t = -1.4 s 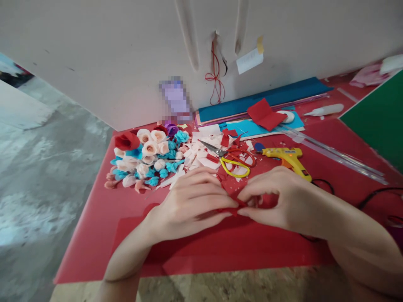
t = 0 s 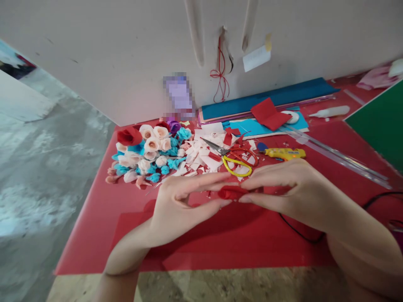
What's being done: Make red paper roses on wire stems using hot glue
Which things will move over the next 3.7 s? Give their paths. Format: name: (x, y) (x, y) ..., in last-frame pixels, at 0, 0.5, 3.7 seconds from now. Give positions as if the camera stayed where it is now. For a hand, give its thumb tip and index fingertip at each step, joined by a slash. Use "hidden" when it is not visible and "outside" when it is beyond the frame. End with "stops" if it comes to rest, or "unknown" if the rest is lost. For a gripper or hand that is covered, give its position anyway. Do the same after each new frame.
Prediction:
red paper rose on wire stem: (231, 194) (234, 199) (239, 213)
left hand: (218, 200)/(235, 172) (224, 202)/(241, 180) (232, 220)/(234, 219)
right hand: (241, 197)/(237, 194) (243, 206)/(242, 204) (247, 216)/(239, 217)

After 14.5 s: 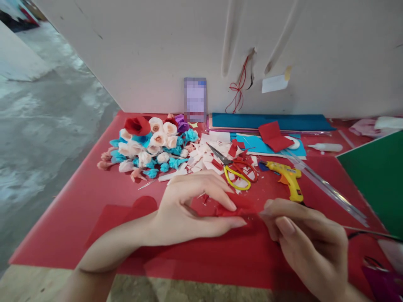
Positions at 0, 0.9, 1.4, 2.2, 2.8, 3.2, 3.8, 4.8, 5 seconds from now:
red paper rose on wire stem: (232, 212) (239, 210) (254, 199) (251, 202) (251, 201) (247, 200) (252, 199) (247, 196) (245, 195)
left hand: (247, 225)/(233, 214) (239, 223)/(258, 195) (247, 218)/(253, 213) (246, 211)/(249, 212) (247, 210)/(250, 211) (245, 207)/(241, 210) (250, 215)/(261, 216) (249, 210)/(257, 214) (248, 207)/(255, 212)
right hand: (275, 216)/(263, 219) (245, 229)/(246, 236) (256, 222)/(260, 248) (243, 225)/(244, 246) (245, 222)/(245, 242) (243, 218)/(244, 239) (248, 222)/(251, 250) (262, 215)/(258, 213) (266, 209)/(265, 212)

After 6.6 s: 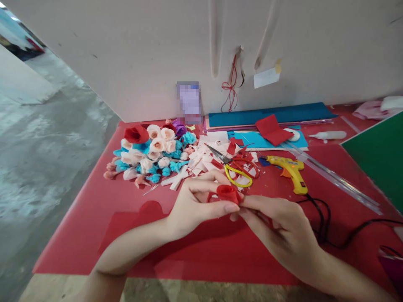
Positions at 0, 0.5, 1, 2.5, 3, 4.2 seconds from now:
red paper rose on wire stem: (229, 195) (227, 197) (243, 216) (228, 201) (229, 199) (232, 197)
left hand: (241, 208)/(246, 200) (241, 212)/(244, 202) (243, 213)/(242, 207) (234, 199)/(240, 198) (236, 201)/(240, 198) (238, 201)/(242, 199)
right hand: (239, 207)/(235, 213) (242, 206)/(236, 210) (243, 203)/(230, 206) (246, 200)/(240, 201) (247, 200)/(242, 207) (249, 200)/(246, 206)

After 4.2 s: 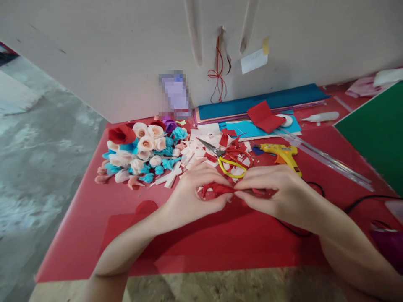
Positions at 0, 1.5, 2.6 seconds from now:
red paper rose on wire stem: (222, 190) (216, 190) (205, 175)
yellow hot glue gun: (285, 154) (285, 154) (275, 154)
left hand: (228, 193)/(232, 191) (223, 191)/(223, 192) (213, 177)/(212, 175)
right hand: (239, 191)/(236, 198) (287, 154)/(284, 144) (275, 155)/(278, 152)

